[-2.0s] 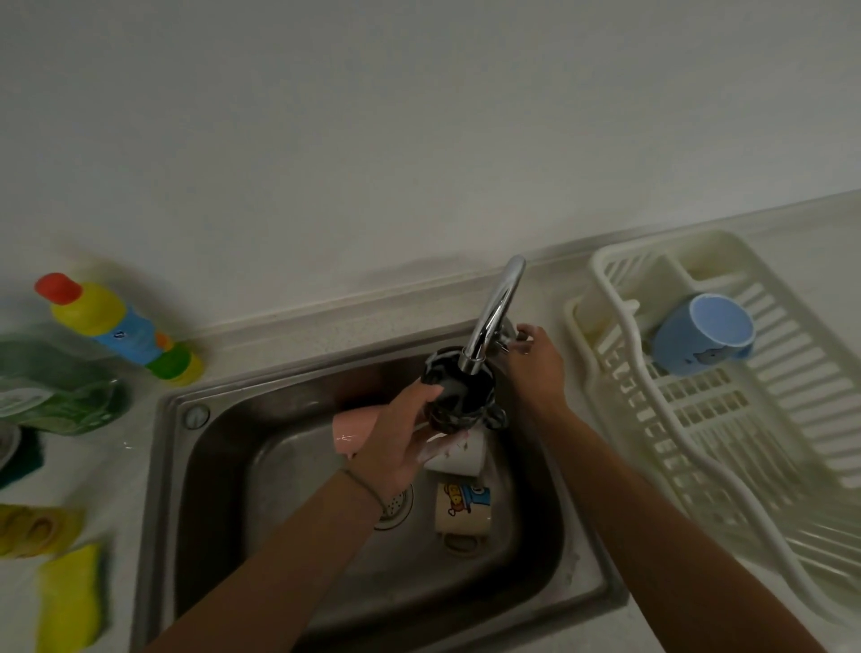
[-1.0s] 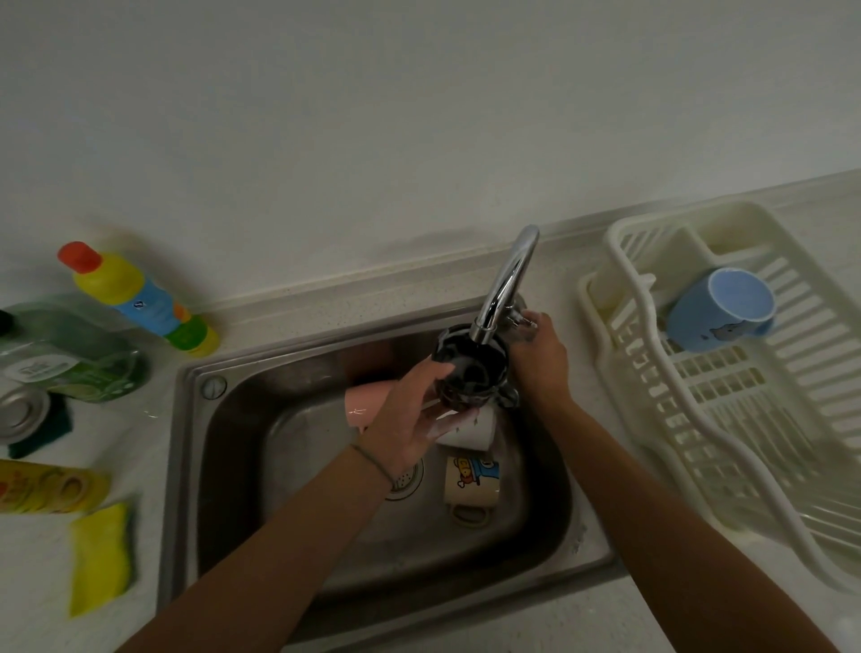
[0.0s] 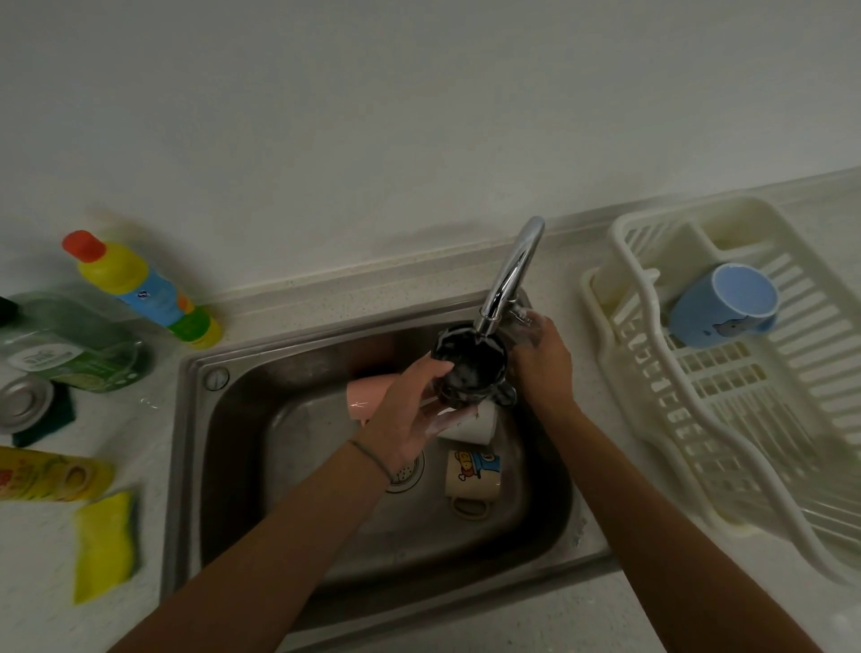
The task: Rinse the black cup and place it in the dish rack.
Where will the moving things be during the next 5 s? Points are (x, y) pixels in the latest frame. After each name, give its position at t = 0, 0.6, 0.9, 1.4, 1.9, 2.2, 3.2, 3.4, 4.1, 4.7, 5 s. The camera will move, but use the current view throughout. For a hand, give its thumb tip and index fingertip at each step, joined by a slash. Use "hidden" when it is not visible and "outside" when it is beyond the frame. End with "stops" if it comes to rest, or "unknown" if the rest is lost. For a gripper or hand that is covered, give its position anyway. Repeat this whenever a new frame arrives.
black mug: (470, 365) (454, 370) (469, 366) (453, 379) (417, 439) (400, 461) (386, 473) (388, 471) (449, 435) (480, 426) (490, 413)
left hand: (455, 367)/(460, 363) (442, 370)/(443, 361) (451, 364)/(457, 353) (436, 380)/(442, 374) (406, 420)/(413, 429) (375, 429)/(399, 448) (363, 444)/(370, 466) (373, 433)/(389, 451) (434, 402)/(456, 426) (450, 397)/(469, 417) (465, 393)/(484, 407)
right hand: (515, 338)/(518, 318) (487, 396)/(479, 408) (490, 402)/(485, 417) (478, 414)/(476, 413) (443, 441)/(448, 424) (431, 460)/(430, 452) (418, 483)/(403, 481) (420, 464)/(409, 468) (483, 430)/(470, 458) (505, 423)/(492, 453) (511, 421)/(505, 450)

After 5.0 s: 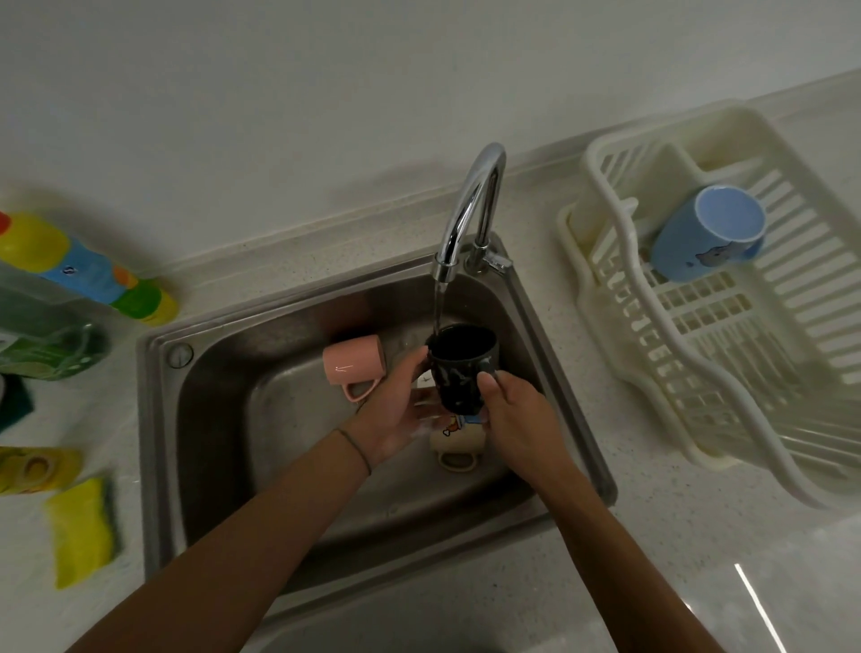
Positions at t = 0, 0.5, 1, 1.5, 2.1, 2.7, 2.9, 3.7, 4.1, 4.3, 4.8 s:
black mug: (463, 368) (471, 334) (466, 309) (458, 291) (440, 290) (414, 306) (407, 315) (381, 404) (380, 418) (380, 421) (391, 402)
left hand: (436, 349)/(458, 362) (440, 328)/(465, 335) (447, 313)/(460, 312) (432, 294)/(444, 283) (416, 299)/(413, 258) (395, 310)/(383, 271) (392, 309)/(378, 284) (382, 356)/(399, 376) (402, 403)/(391, 392) (401, 404)/(383, 396) (416, 387)/(394, 374)
right hand: (484, 374)/(479, 404) (486, 367)/(484, 382) (480, 359)/(478, 365) (469, 343)/(467, 341) (442, 340)/(439, 346) (410, 357)/(400, 362) (403, 365)/(391, 375) (412, 411)/(395, 424) (406, 427)/(393, 437) (405, 434)/(393, 441) (406, 439)/(392, 438)

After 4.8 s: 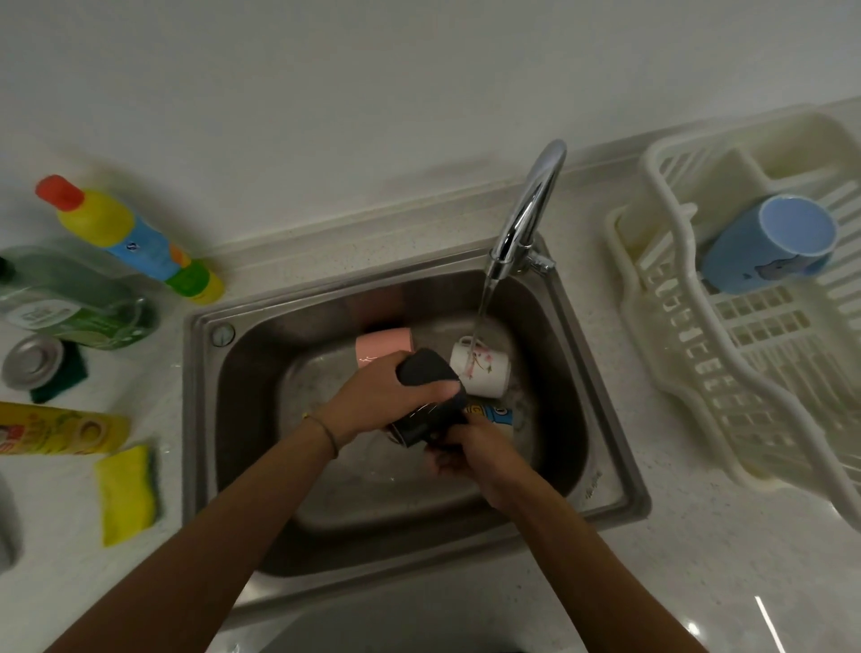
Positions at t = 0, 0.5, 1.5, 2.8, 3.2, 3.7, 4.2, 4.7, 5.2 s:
black mug: (426, 396) (495, 341) (508, 344) (486, 332) (489, 309) (497, 325) (502, 321) stops
left hand: (453, 383)/(429, 368) (522, 338)/(481, 308) (484, 286)/(480, 304) (486, 304)/(499, 313) (496, 286)/(475, 271) (479, 271)/(494, 285) (488, 262)/(504, 279) (495, 266)/(512, 274) (499, 276)/(507, 277)
right hand: (439, 433)/(425, 432) (494, 377)/(475, 371) (497, 377)/(484, 371) (517, 361)/(494, 339) (514, 325)/(534, 293) (503, 289)/(518, 289) (514, 278)/(490, 290) (523, 277)/(492, 292) (531, 286)/(493, 295)

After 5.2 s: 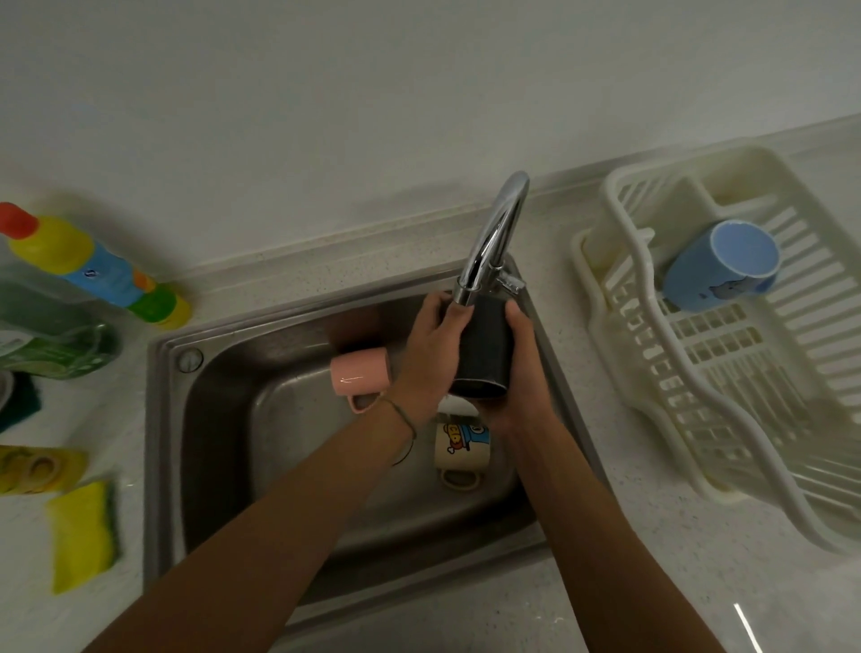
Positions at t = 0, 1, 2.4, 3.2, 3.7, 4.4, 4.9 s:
black mug: (479, 346) (475, 348) (458, 341) (428, 348) stops
left hand: (470, 299)/(478, 301) (451, 275)/(466, 308) (429, 304)/(452, 312) (408, 323)/(412, 320) (403, 320)/(408, 319) (396, 318)/(407, 317) (381, 318)/(413, 313)
right hand: (502, 309)/(465, 317) (495, 316)/(448, 321) (462, 322)/(474, 308) (449, 295)/(443, 317) (443, 285)/(435, 321) (452, 301)/(431, 313) (440, 298)/(426, 313)

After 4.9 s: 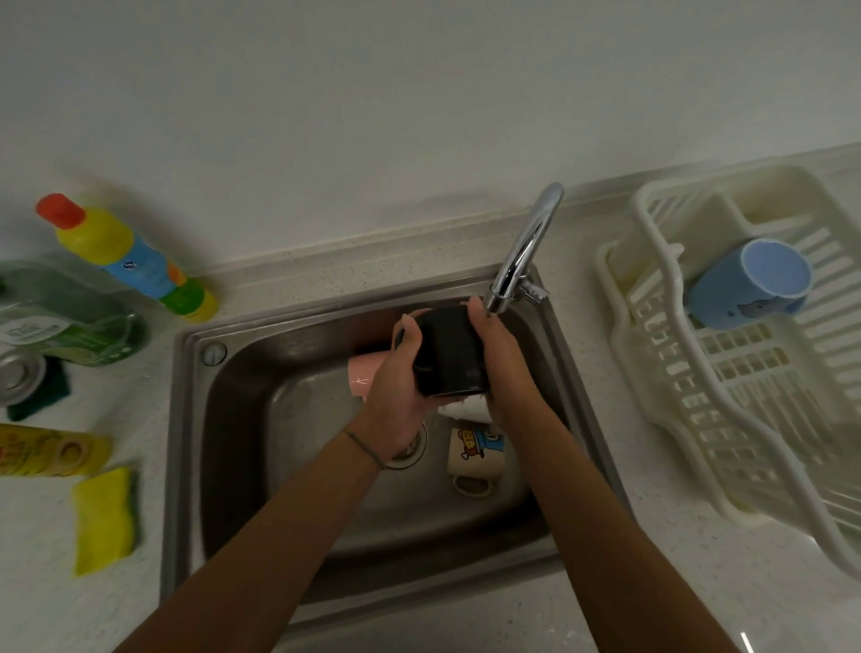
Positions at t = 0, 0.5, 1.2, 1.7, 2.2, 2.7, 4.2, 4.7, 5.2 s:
black mug: (449, 350) (455, 346) (461, 356) (441, 340) (448, 356) (472, 363) (442, 350) (454, 366) (440, 367)
left hand: (409, 322)/(439, 318) (427, 326)/(417, 313) (443, 307)/(452, 324) (422, 307)/(448, 319) (435, 321)/(453, 333) (438, 303)/(461, 350) (434, 315)/(437, 327) (456, 327)/(429, 340) (443, 335)/(447, 335)
right hand: (467, 305)/(451, 318) (471, 306)/(479, 304) (498, 307)/(469, 316) (469, 303)/(450, 320) (470, 303)/(446, 320) (509, 318)/(465, 334) (469, 307)/(448, 326) (474, 310)/(450, 331) (457, 308)/(434, 324)

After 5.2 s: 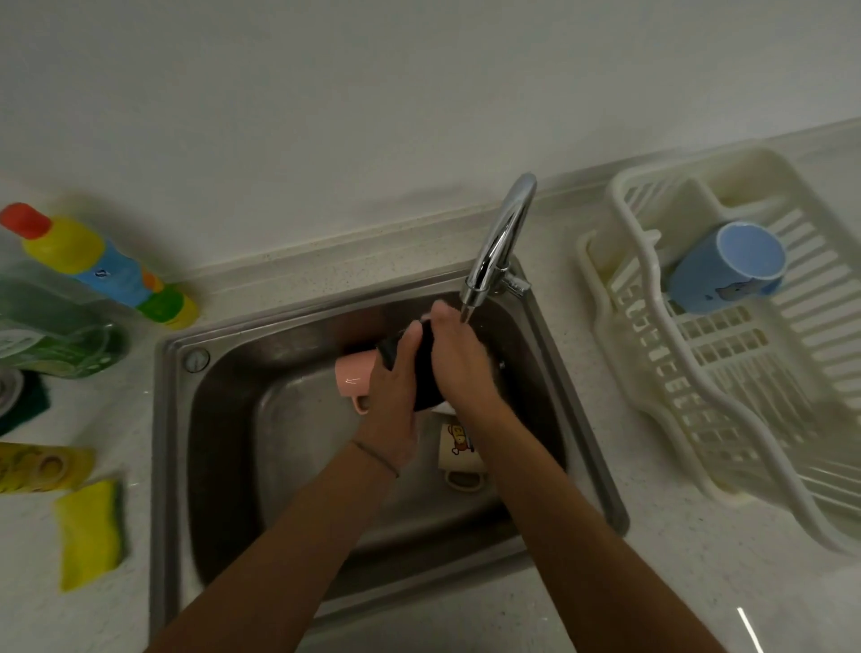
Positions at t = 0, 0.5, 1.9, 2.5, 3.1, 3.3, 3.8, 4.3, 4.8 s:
black mug: (422, 364) (413, 348) (423, 353) (441, 341) (456, 311) (462, 307) (455, 332) (413, 393) (526, 351)
left hand: (423, 331)/(429, 331) (388, 314)/(404, 329) (428, 339)/(429, 336) (440, 311)/(460, 331) (454, 279)/(484, 298) (459, 276)/(487, 295) (456, 303)/(469, 331) (422, 363)/(415, 376) (573, 413)/(523, 307)
right hand: (435, 304)/(414, 321) (464, 331)/(455, 314) (462, 303)/(459, 344) (484, 308)/(490, 287) (489, 279)/(486, 267) (491, 277)/(489, 267) (492, 301)/(498, 270) (449, 402)/(459, 404) (588, 383)/(589, 400)

